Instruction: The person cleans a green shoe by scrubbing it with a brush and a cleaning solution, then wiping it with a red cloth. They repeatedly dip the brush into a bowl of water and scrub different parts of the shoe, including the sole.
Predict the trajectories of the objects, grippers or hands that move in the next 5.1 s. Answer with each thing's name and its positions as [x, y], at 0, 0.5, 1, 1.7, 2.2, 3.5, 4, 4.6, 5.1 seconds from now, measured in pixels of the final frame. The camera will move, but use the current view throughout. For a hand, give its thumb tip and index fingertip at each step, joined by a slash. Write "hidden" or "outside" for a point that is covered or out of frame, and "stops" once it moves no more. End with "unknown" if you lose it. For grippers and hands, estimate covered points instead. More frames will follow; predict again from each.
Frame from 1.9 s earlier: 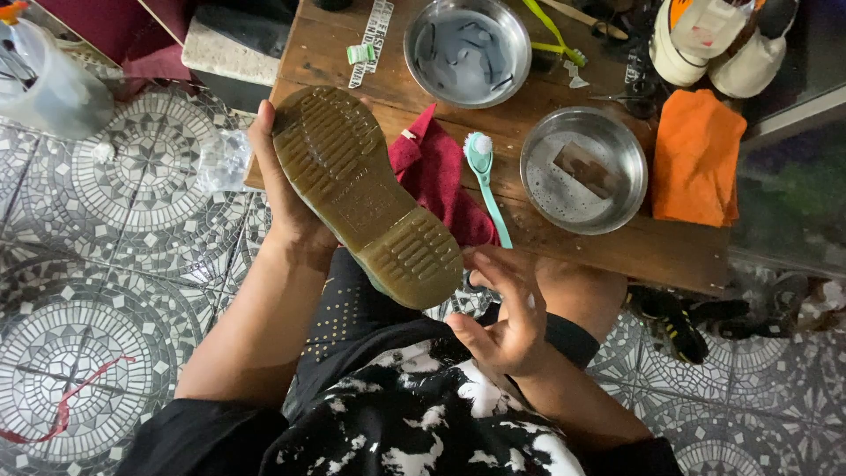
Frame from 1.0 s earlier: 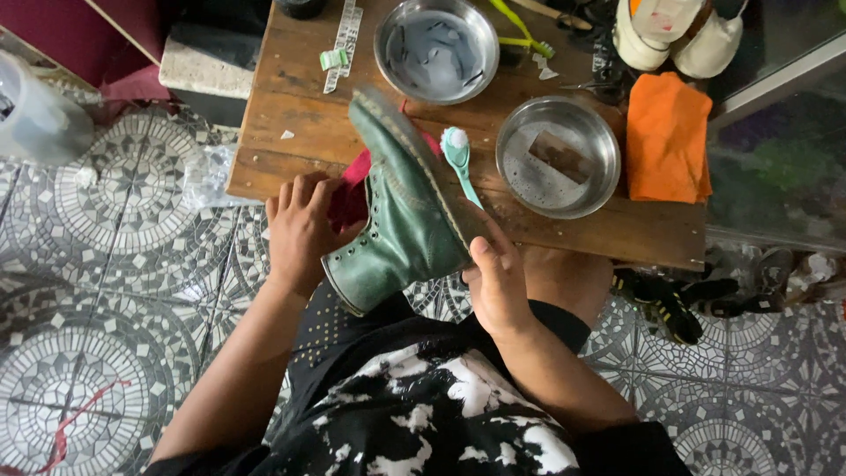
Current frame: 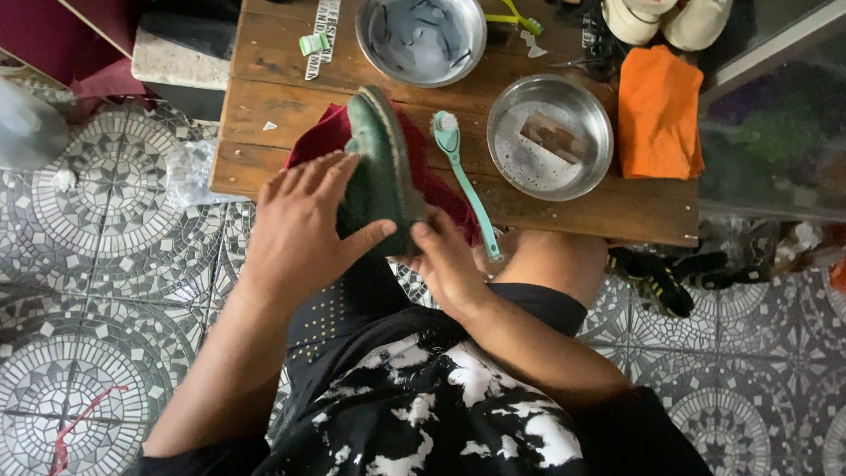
green leather boot: [377, 182] [351, 198] [343, 126] [340, 177] stops
wooden scrub brush with white bristles: [553, 138] [553, 138] [543, 141] [546, 123] [552, 123] [392, 166] [384, 194] [384, 169] [371, 193]
left hand: [393, 222]/[356, 155] [357, 149]/[339, 130] [366, 110]/[339, 37] [337, 92]/[346, 105] [363, 95]/[348, 99] [369, 92]/[362, 121] stops
right hand: [419, 225]/[412, 205] [405, 238]/[403, 214] [527, 140]/[534, 125] [555, 141]/[554, 108] [558, 140]/[566, 108] [402, 178]/[376, 173] [385, 234]/[372, 218] [376, 197]/[372, 167] [369, 230]/[358, 211]

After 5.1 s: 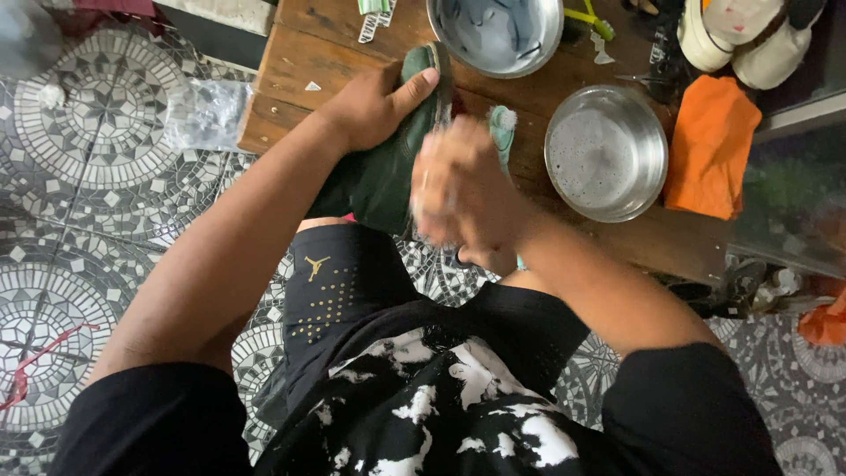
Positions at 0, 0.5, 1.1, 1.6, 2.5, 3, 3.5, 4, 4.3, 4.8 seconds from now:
wooden scrub brush with white bristles: [430, 185] [420, 217] [436, 144] [435, 143] [430, 183] [425, 203] [418, 145] [427, 140] [429, 61] [447, 64]
left hand: [434, 74]/[409, 101] [434, 75]/[416, 96] [433, 75]/[411, 101] [435, 75]/[419, 93] [433, 72]/[408, 105] [429, 72]/[406, 110] [424, 69]/[404, 107] [418, 60]/[415, 99] [421, 71]/[400, 107] [414, 71]/[416, 100]
right hand: [423, 225]/[412, 202] [411, 273]/[403, 256] [431, 175]/[427, 147] [427, 176]/[426, 145] [434, 227]/[415, 176] [407, 259]/[401, 238] [418, 188]/[406, 153] [432, 197]/[417, 164] [426, 48]/[421, 49] [454, 51]/[439, 51]

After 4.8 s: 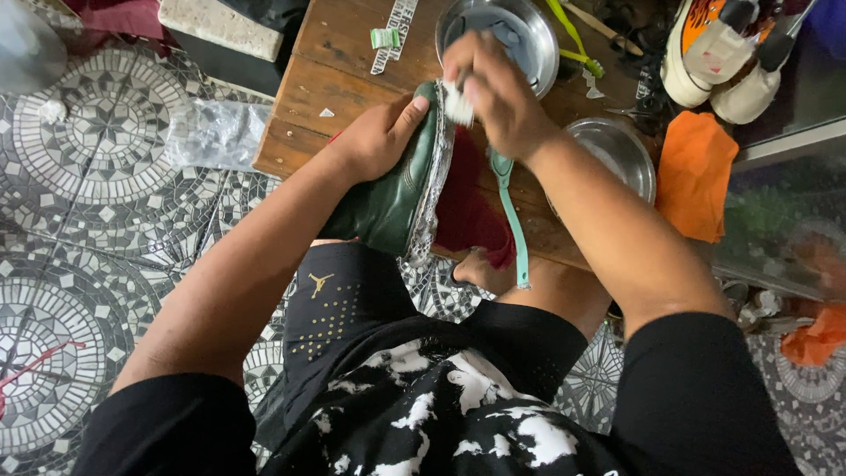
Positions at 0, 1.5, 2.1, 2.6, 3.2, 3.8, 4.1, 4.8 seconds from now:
wooden scrub brush with white bristles: [460, 95] [437, 131] [456, 125] [433, 180] [432, 228] [426, 239] [450, 171] [434, 222]
right hand: [468, 85]/[452, 84] [432, 152]/[426, 130] [446, 136]/[439, 113] [430, 212]/[418, 190] [417, 278]/[412, 247] [400, 288]/[396, 274] [435, 189]/[435, 163] [425, 252]/[413, 234]

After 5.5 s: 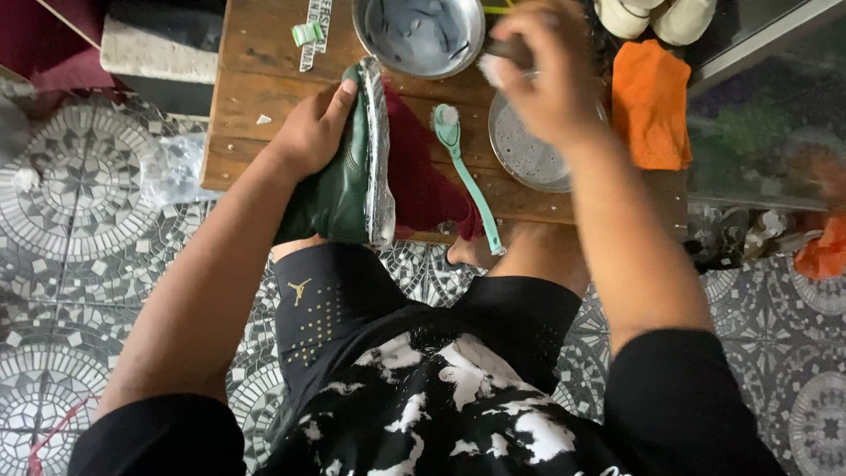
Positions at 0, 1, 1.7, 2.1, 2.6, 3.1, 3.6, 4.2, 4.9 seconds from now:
green leather boot: [346, 165] [344, 151] [338, 148] [333, 150] [342, 151] [329, 151] [330, 161] [327, 144] [334, 177]
red cloth: [423, 172] [423, 172] [407, 174] [375, 174] [385, 184] [394, 190] [356, 200] [357, 198] [371, 222]
wooden scrub brush with white bristles: [509, 57] [552, 136] stops
left hand: [352, 81]/[360, 99] [327, 62]/[345, 84] [311, 58]/[325, 91] [315, 58]/[327, 91] [315, 62]/[321, 87] [300, 54]/[305, 69] [332, 55]/[316, 72] [303, 58]/[310, 77] [334, 81]/[307, 28]
right hand: [494, 57]/[502, 36] [416, 272]/[431, 233] [403, 212]/[396, 182] [376, 182]/[369, 138] [402, 178]/[391, 151] [449, 170]/[450, 157] [374, 160]/[360, 137] [377, 228]/[363, 196] [330, 56]/outside

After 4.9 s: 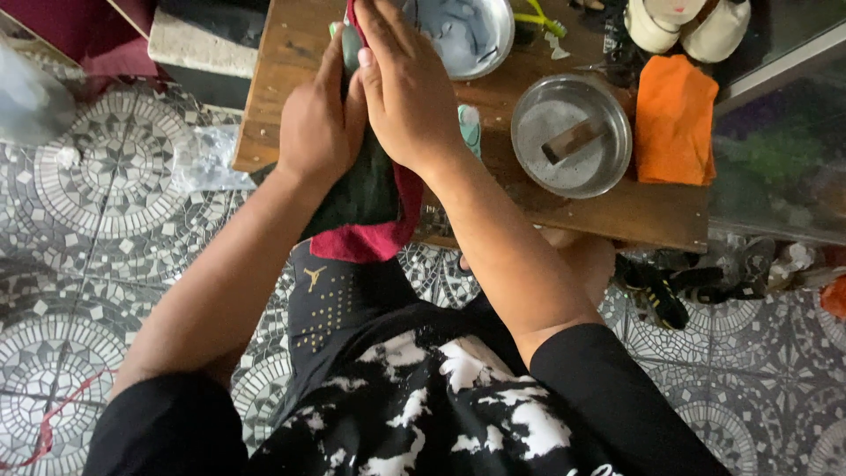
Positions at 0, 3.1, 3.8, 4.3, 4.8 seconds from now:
green leather boot: [357, 165] hidden [326, 81] [354, 70] [323, 81]
red cloth: [390, 205] [390, 145] stops
right hand: [364, 49]/outside [362, 134]/[419, 83] [563, 152]/[559, 129] [581, 155]/[572, 120] [572, 147]/[588, 119]

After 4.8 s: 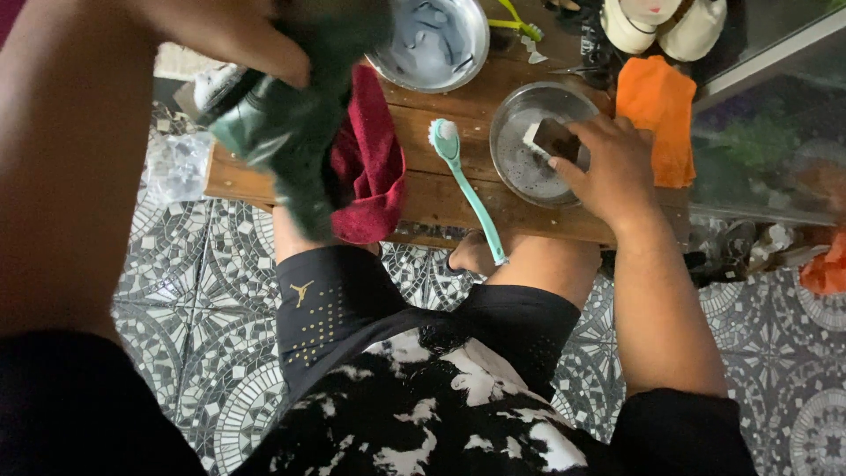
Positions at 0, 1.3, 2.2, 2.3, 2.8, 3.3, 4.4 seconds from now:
green leather boot: [291, 112] [313, 128] [325, 128] [326, 131] [323, 142] [328, 154] [323, 161]
wooden scrub brush with white bristles: [553, 140] [572, 129] [584, 116] [576, 118] [555, 120] [342, 92] [322, 77]
left hand: [308, 91]/[353, 50] [263, 141]/[291, 55] [312, 66]/[291, 71] [309, 60]/[282, 66] [306, 77]/[304, 73] [318, 84]/[317, 77] [319, 93]/[333, 72]
right hand: [551, 160]/[567, 131] [571, 153]/[582, 123] [594, 132]/[590, 108] [588, 136]/[585, 110] [552, 144]/[574, 99] [361, 114]/[354, 48] [327, 89]/[321, 46]

